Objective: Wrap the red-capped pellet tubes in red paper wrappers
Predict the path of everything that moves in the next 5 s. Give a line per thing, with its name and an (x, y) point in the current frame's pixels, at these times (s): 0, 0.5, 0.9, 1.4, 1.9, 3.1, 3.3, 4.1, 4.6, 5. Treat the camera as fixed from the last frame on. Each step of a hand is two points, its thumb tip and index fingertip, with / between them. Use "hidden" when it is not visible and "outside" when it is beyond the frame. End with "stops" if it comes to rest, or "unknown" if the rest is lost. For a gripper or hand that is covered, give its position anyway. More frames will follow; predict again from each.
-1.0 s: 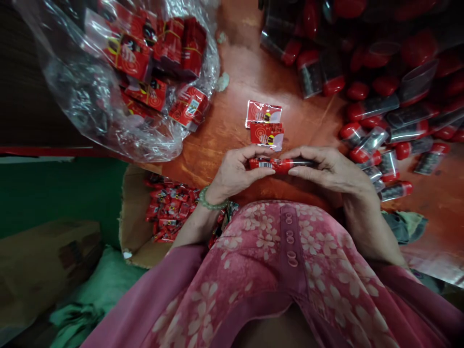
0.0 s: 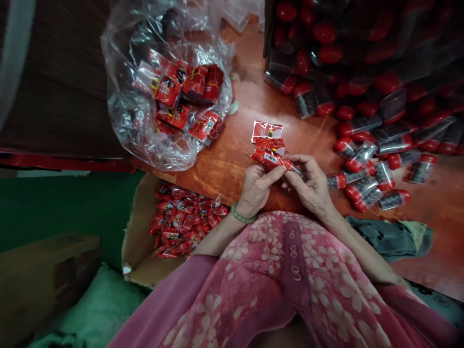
red-capped pellet tube: (292, 168) (281, 162) (289, 162) (289, 169) (284, 163) (225, 193) hidden hidden hidden hidden
red paper wrapper: (269, 159) (256, 148) (264, 145) (272, 153) (278, 157) (228, 194) hidden hidden hidden hidden
left hand: (288, 166)/(285, 172) (274, 152)/(279, 161) (284, 155)/(283, 155) (293, 169)/(288, 164) (290, 169)/(284, 170) (236, 198)/(238, 186) unknown
right hand: (284, 172)/(287, 159) (281, 169)/(280, 154) (286, 172)/(283, 158) (288, 182)/(291, 157) (286, 177)/(293, 157) (272, 205)/(274, 190) (291, 186)/(289, 183) (349, 160)/(344, 157) (356, 132)/(346, 124) (348, 133)/(340, 123)

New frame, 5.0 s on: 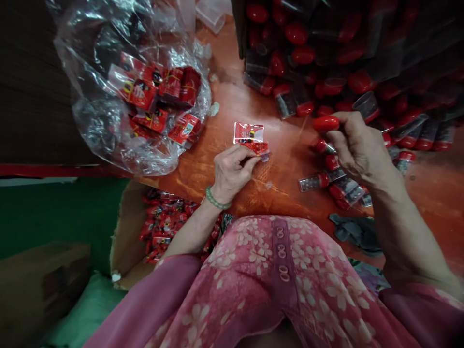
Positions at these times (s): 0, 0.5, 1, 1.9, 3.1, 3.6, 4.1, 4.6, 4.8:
red-capped pellet tube: (334, 124) (288, 172) (301, 179) (284, 185) (282, 176) (278, 170) (266, 163) (258, 159) (249, 162)
red paper wrapper: (256, 150) (263, 172) (267, 180) (263, 186) (262, 179) (255, 163) (241, 152) (230, 150) (225, 145)
left hand: (262, 156)/(257, 161) (270, 179)/(263, 178) (271, 186)/(263, 184) (275, 193)/(268, 190) (278, 181)/(278, 182) (260, 172)/(266, 165) (253, 154)/(260, 164) (247, 149)/(261, 154) (243, 145)/(260, 151)
right hand: (324, 134)/(317, 124) (290, 180)/(274, 173) (297, 187)/(283, 177) (281, 191)/(272, 186) (276, 185)/(263, 175) (274, 164)/(268, 160) (266, 169)/(265, 155) (254, 168)/(260, 155) (256, 171)/(258, 159)

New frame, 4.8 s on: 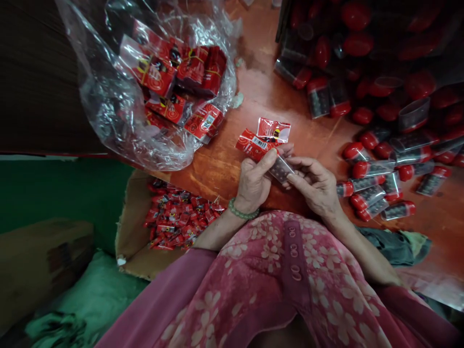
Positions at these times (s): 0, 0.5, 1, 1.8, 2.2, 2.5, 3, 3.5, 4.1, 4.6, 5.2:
red-capped pellet tube: (278, 167) (284, 157) (280, 154) (173, 219) hidden hidden hidden hidden hidden hidden hidden
red paper wrapper: (255, 147) (272, 144) (275, 151) (174, 221) hidden hidden hidden hidden hidden hidden hidden
red-capped pellet tube: (342, 189) (342, 189) (342, 189) (336, 192) (334, 193) (333, 191) (349, 171) (319, 175) (324, 182) (346, 169) (318, 187)
red paper wrapper: (281, 156) (281, 156) (281, 156) (281, 156) (281, 156) (281, 156) (283, 153) (280, 170) (288, 181) (295, 181) (291, 193)
left hand: (276, 148)/(290, 154) (290, 150)/(299, 145) (291, 154)/(304, 153) (191, 222)/(191, 223) (198, 217)/(188, 212) (273, 170)/(273, 155) (276, 147)/(281, 145) (296, 178)/(292, 167) (297, 189)/(287, 192) (298, 191)/(286, 186) (303, 201)/(297, 194)
right hand: (285, 177)/(286, 163) (292, 169)/(296, 158) (288, 166)/(300, 165) (298, 198)/(297, 197) (330, 198)/(329, 187) (319, 195)/(323, 185) (317, 169)/(326, 167) (293, 172)/(295, 178) (295, 184)/(292, 185) (365, 138)/(347, 139) (341, 155)/(310, 163)

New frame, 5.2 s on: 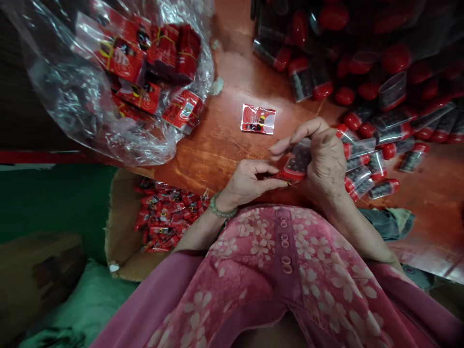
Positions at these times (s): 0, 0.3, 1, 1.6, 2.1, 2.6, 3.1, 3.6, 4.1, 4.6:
red-capped pellet tube: (298, 161) (291, 159) (302, 158) (306, 164) (310, 163) (310, 169) (304, 172) (304, 171) (295, 148) (282, 141)
red paper wrapper: (278, 178) (282, 183) (283, 179) (285, 181) (283, 183) (286, 180) (284, 186) (286, 181) (277, 138) (274, 119)
left hand: (291, 185)/(285, 179) (290, 179)/(288, 180) (291, 168)/(290, 179) (304, 175)/(290, 187) (300, 174)/(291, 186) (296, 173)/(291, 183) (297, 179)/(295, 183) (309, 179)/(297, 183) (291, 148)/(288, 155) (283, 134)/(284, 153)
right hand: (319, 127)/(293, 143) (305, 127)/(284, 141) (293, 151)/(305, 144) (297, 158)/(304, 155) (306, 156)/(314, 155) (304, 164)/(314, 164) (297, 172)/(301, 173) (297, 169)/(301, 172) (310, 143)/(304, 137) (285, 152)/(282, 148)

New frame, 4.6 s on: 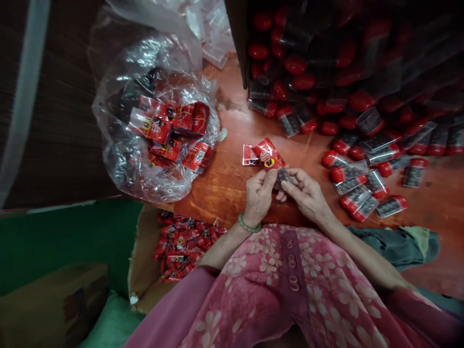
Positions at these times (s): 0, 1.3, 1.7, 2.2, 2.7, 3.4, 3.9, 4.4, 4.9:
red-capped pellet tube: (278, 172) (272, 166) (271, 171) (188, 222) hidden hidden hidden hidden hidden
red paper wrapper: (269, 156) (263, 159) (269, 168) (190, 225) hidden hidden hidden hidden hidden
red-capped pellet tube: (288, 121) (288, 121) (288, 121) (288, 121) (288, 121) (288, 119) (292, 143) (292, 184) (291, 194)
red paper wrapper: (252, 155) (252, 155) (252, 155) (252, 155) (252, 155) (257, 154) (258, 158) (269, 184) (272, 196)
left hand: (277, 168)/(282, 182) (272, 161)/(284, 161) (280, 172)/(288, 172) (201, 224)/(205, 220) (238, 191)/(235, 173) (264, 166)/(263, 163) (262, 163)/(258, 166) (276, 188)/(268, 188) (277, 196)/(271, 196)
right hand: (281, 183)/(280, 177) (275, 177)/(279, 168) (275, 185)/(283, 180) (262, 188)/(264, 175) (266, 165)/(259, 161) (279, 135)/(285, 122) (291, 145)/(285, 141) (297, 186)/(281, 182) (291, 198)/(283, 194)

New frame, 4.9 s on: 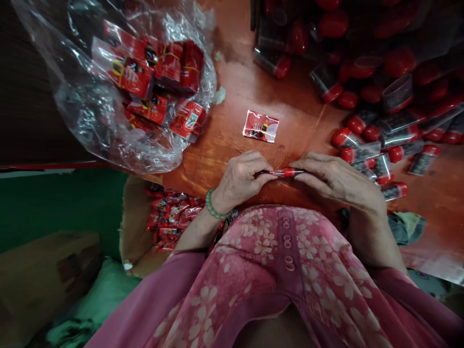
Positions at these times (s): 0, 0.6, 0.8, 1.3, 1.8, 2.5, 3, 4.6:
red-capped pellet tube: (296, 173) (293, 176) (291, 174) (294, 174) (302, 174) (300, 165) (298, 163) (298, 167)
red paper wrapper: (273, 174) (277, 175) (276, 176) (270, 177) (275, 175) (272, 167) (270, 163) (274, 160)
left hand: (279, 175)/(272, 175) (277, 174)/(271, 178) (277, 177)/(270, 180) (279, 180)/(278, 182) (290, 180)/(280, 188) (278, 168)/(279, 169) (285, 165)/(282, 167) (290, 159)/(286, 160)
right hand: (295, 178)/(285, 173) (292, 180)/(291, 179) (289, 180)/(287, 180) (286, 184)/(279, 178) (290, 176)/(286, 169) (290, 164)/(288, 160) (286, 161)/(287, 159) (305, 154)/(294, 154)

